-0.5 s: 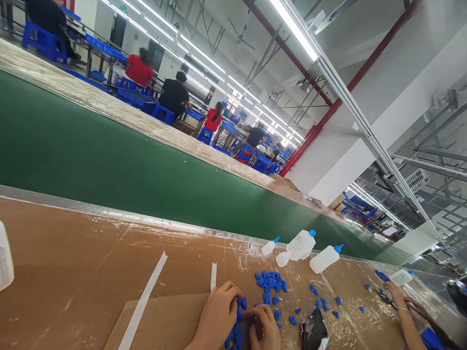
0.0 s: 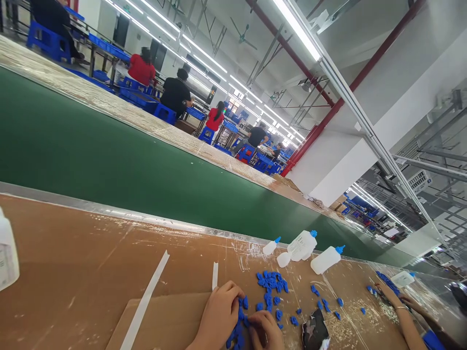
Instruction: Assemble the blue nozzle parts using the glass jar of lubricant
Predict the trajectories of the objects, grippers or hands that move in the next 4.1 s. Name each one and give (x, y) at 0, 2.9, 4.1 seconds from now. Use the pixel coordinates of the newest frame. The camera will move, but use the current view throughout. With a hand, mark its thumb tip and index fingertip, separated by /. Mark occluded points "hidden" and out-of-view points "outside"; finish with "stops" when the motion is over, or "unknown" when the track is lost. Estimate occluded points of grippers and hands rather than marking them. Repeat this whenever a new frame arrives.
right hand: (251, 327)/(243, 324) (269, 316)/(264, 314) (257, 305)/(253, 302)

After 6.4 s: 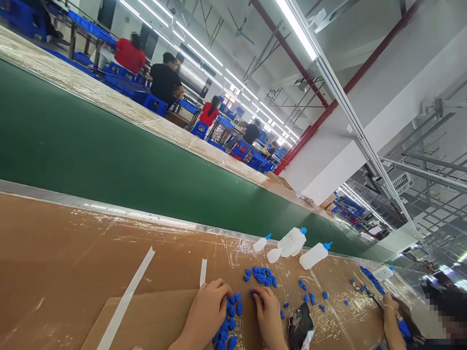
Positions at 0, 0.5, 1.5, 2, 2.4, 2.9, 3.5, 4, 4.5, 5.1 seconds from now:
small blue plastic cap: hidden hidden hidden hidden hidden hidden hidden hidden (253, 326) (249, 306)
right hand: (256, 292)/(248, 291) (257, 290)/(251, 292) (245, 306)/(243, 309) (246, 279)/(240, 275) (251, 307)/(245, 304) (249, 304)/(246, 294) (249, 302)/(246, 298) (248, 295)/(247, 289) (250, 327)/(245, 321) (253, 296)/(248, 300)

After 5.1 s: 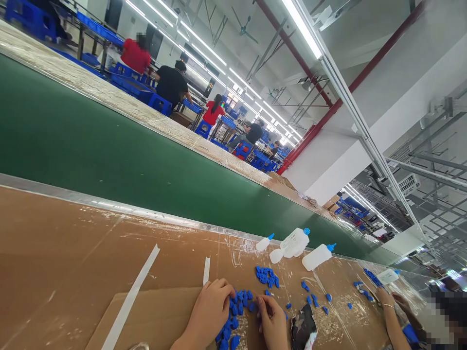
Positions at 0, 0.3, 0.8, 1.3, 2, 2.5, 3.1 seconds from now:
right hand: (256, 296)/(251, 300) (250, 304)/(246, 306) (253, 301)/(249, 300) (258, 302)/(253, 296) (252, 303)/(249, 298) (257, 272)/(253, 267) (265, 275)/(257, 270)

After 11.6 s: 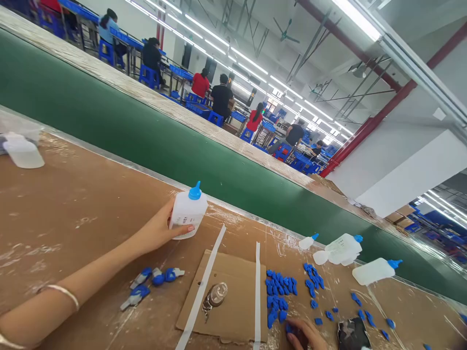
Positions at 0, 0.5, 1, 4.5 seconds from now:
blue and grey nozzle part: (158, 277) (155, 280) (137, 266) (137, 266)
left hand: (192, 222)/(185, 200) (150, 274)/(160, 269) (130, 294)/(147, 286) unknown

